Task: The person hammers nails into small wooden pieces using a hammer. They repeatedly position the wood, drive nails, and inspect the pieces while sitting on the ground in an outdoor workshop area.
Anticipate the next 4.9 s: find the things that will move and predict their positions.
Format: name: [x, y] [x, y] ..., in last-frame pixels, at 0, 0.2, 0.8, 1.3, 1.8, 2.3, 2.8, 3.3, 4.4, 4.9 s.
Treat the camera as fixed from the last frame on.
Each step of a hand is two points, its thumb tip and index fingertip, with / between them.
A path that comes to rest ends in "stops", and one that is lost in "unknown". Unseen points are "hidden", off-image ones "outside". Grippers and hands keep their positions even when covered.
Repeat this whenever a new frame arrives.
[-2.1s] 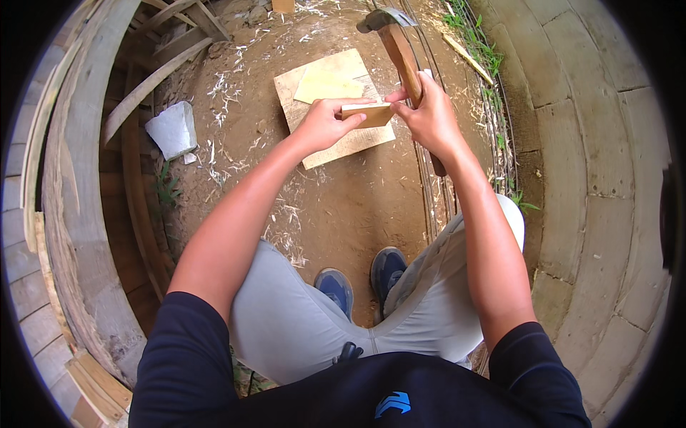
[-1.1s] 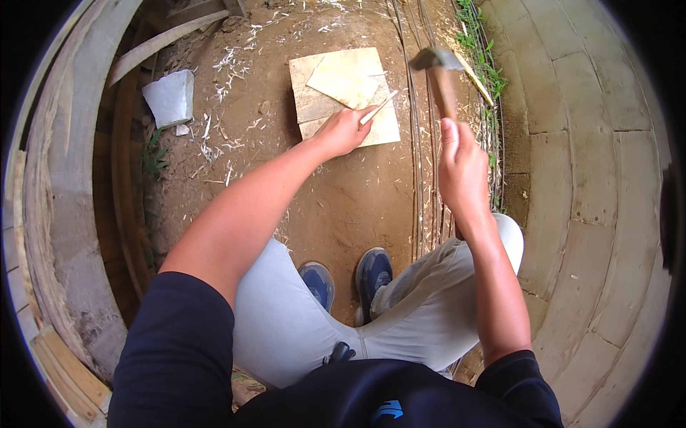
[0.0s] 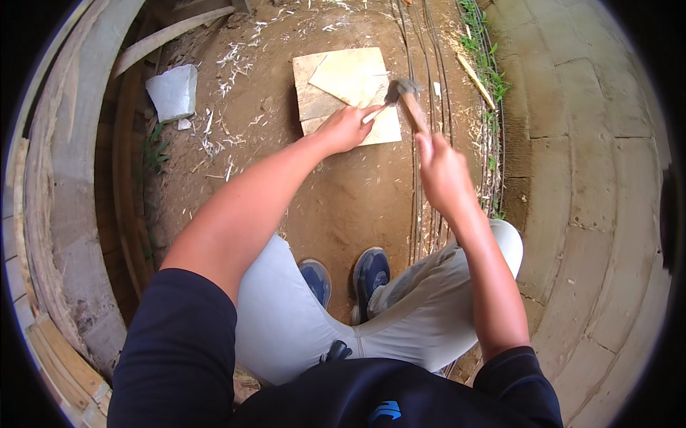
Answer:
claw hammer with wooden handle: [418, 120] [431, 108] [427, 114] [449, 98] [423, 104] [418, 98] [547, 34] hidden [20, 233] [20, 233]
small thin wooden board: [376, 112] [375, 105] [379, 106] [385, 113] [344, 103] [351, 96] [354, 166] [331, 423] hidden hidden
small thin wooden board: [345, 79] [345, 79] [345, 79] [345, 79] [326, 80] [335, 75] hidden hidden hidden hidden
left hand: [369, 121]/[377, 105] [368, 119]/[374, 105] [372, 122]/[371, 110] [378, 118]/[375, 110] [335, 98]/[293, 75] [344, 94]/[315, 76] [359, 163]/[335, 165] outside/[291, 397] unknown
right hand: [425, 132]/[433, 149] [423, 132]/[431, 151] [415, 140]/[424, 154] [442, 104]/[435, 124] [413, 104]/[411, 117] [402, 98]/[402, 106] [545, 112]/[513, 55] unknown

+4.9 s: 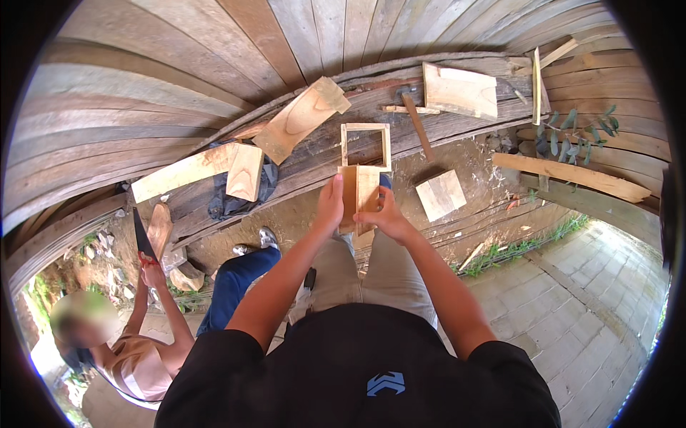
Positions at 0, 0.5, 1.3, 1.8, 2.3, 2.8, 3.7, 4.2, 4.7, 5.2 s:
small thin wooden board: [368, 196] [383, 141] [365, 125] [365, 127] [368, 127] [369, 126] [384, 143] [383, 145] [392, 171] [329, 209]
small thin wooden board: [348, 195] [346, 148] [359, 167] [358, 165] [362, 163] [357, 166] [349, 146] [349, 147] [315, 191] hidden
left hand: [337, 175]/[346, 176] [330, 131]/[330, 138] [348, 171]/[339, 175] [348, 168]/[331, 171] [350, 166]/[335, 172] [343, 168]/[333, 172] [336, 130]/[332, 123] [343, 132]/[335, 128] [298, 179]/[301, 175] [316, 208]/[309, 208]
right hand: [356, 215]/[380, 188] [369, 162]/[403, 142] [378, 149]/[376, 112] [379, 150]/[374, 112] [380, 146]/[373, 112] [382, 145]/[379, 112] [381, 162]/[404, 144] [380, 160]/[396, 151] [400, 186]/[401, 174] [356, 195]/[356, 173]

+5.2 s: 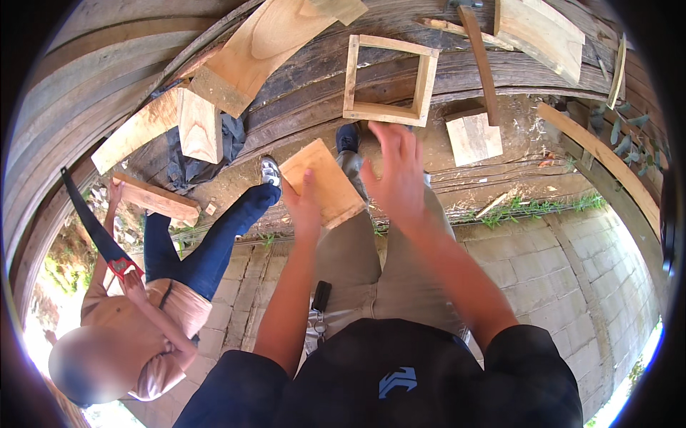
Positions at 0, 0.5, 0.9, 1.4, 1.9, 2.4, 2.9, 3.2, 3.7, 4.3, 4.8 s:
claw hammer with wooden handle: [481, 59] [481, 59] [481, 59] [481, 59] [481, 59] [481, 59] [481, 59] [481, 59] [500, 50] [502, 230] [494, 214]
small thin wooden board: [324, 184] [309, 167] [315, 148] [321, 137] [323, 112] [324, 84] stops
square wooden box frame: [390, 81] [395, 81] [394, 95] [412, 100] [403, 78] [408, 81] [415, 85] [402, 84] [418, 83] [441, 195] [471, 158]
left hand: [308, 170]/[299, 164] [288, 162]/[283, 149] [296, 140]/[292, 131] [305, 128]/[300, 118] [309, 107]/[304, 102] [306, 93]/[282, 86] [411, 106]/[367, 74] [385, 98]/[355, 72] [395, 91]/[376, 67] [427, 173]/[428, 158] [475, 142]/[484, 135]
right hand: [369, 161]/[372, 127] [397, 136]/[395, 110] [408, 146]/[408, 119] [414, 142]/[417, 106] [411, 136]/[405, 117] [414, 129]/[399, 116] [417, 138]/[409, 126] [462, 113]/[483, 89] [493, 92]/[504, 89] [481, 238]/[473, 239] [476, 215]/[476, 212]

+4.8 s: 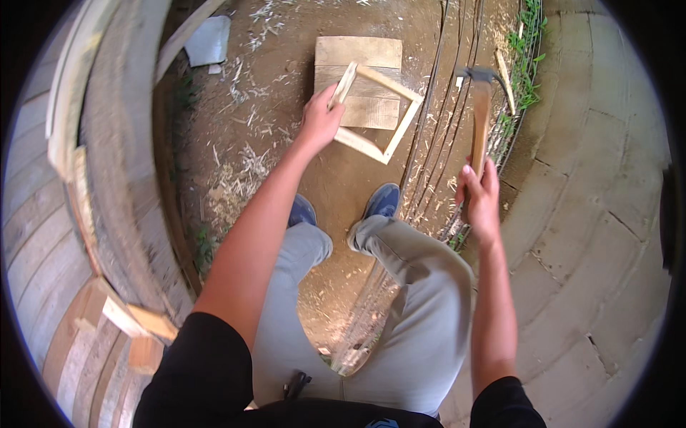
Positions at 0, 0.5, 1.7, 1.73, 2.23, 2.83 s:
claw hammer with wooden handle: [480, 128] [427, 84] [415, 94] [415, 93] [410, 99] [437, 111]
square wooden box frame: [373, 112] [377, 84] [371, 91] stops
left hand: [337, 102]/[335, 79] [360, 63]/[364, 51] [353, 67]/[346, 58] [353, 68]/[346, 58] [353, 69]/[347, 55] [365, 73]/[369, 58]
right hand: [467, 163]/[466, 158] [436, 102]/[443, 99] [424, 105]/[430, 112] [424, 102]/[430, 110] [423, 111]/[431, 119] [440, 96]/[430, 105]

